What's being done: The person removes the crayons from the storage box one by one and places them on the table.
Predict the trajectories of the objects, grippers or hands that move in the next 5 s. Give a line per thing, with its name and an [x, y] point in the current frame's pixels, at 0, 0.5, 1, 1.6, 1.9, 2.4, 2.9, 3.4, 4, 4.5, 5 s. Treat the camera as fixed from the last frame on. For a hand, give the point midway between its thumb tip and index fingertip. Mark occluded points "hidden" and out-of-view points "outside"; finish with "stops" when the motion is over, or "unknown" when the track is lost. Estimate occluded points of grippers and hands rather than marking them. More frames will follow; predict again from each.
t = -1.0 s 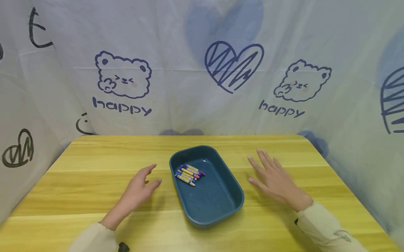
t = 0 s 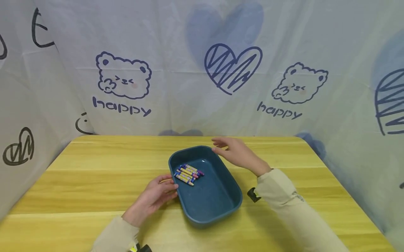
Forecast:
purple crayon with yellow wrapper: [193, 169] [193, 169] [193, 169] [193, 169] [193, 169] [194, 169] [195, 168] [192, 164] [196, 154] [205, 143] [221, 138]
right hand: [210, 144] [195, 145] [193, 155] [191, 161] [191, 163] [191, 164] [191, 163] [190, 159] [192, 150] [202, 141] [217, 135]

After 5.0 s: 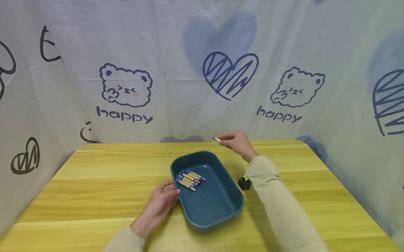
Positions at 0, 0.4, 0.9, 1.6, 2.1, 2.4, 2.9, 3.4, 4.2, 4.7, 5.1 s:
purple crayon with yellow wrapper: [221, 142] [230, 153] [237, 164] [237, 170] stops
right hand: [216, 140] [226, 150] [232, 160] [233, 165] [233, 166] [234, 164] [234, 154] [220, 143] [193, 150] [191, 160] [193, 165]

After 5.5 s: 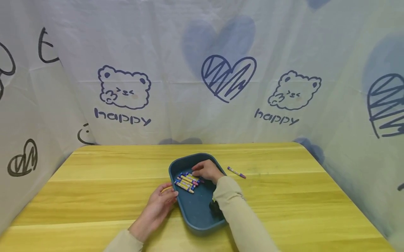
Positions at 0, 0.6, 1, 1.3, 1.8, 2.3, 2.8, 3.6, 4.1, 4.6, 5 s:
light purple crayon with yellow wrapper: [194, 178] [195, 178] [195, 176] [194, 175] [192, 172] [190, 162] [203, 148] [231, 154] [241, 163] [248, 169] [248, 170]
right hand: [192, 169] [192, 172] [191, 171] [191, 170] [188, 167] [187, 157] [199, 145] [225, 149] [235, 157] [241, 163] [241, 165]

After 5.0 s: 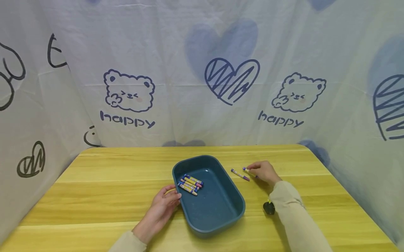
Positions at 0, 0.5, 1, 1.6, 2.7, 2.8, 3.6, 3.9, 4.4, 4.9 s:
right hand: [245, 168] [245, 169] [246, 162] [233, 146] [194, 162] [193, 164] [191, 175] stops

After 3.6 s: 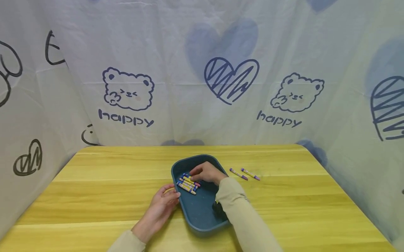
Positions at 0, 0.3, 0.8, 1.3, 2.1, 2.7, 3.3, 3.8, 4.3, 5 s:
dark blue crayon with yellow wrapper: [191, 178] [191, 178] [192, 178] [193, 176] [195, 174] [195, 165] [212, 151] [226, 153] [241, 159] [257, 171]
right hand: [190, 174] [190, 174] [190, 174] [191, 172] [191, 169] [190, 160] [206, 147] [220, 149] [234, 155] [250, 166]

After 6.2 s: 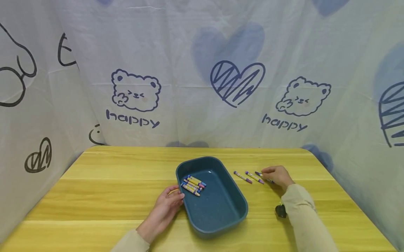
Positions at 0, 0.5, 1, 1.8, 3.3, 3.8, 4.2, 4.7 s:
right hand: [258, 171] [258, 170] [244, 155] [200, 155] [193, 174] [192, 178] [193, 178] [193, 175]

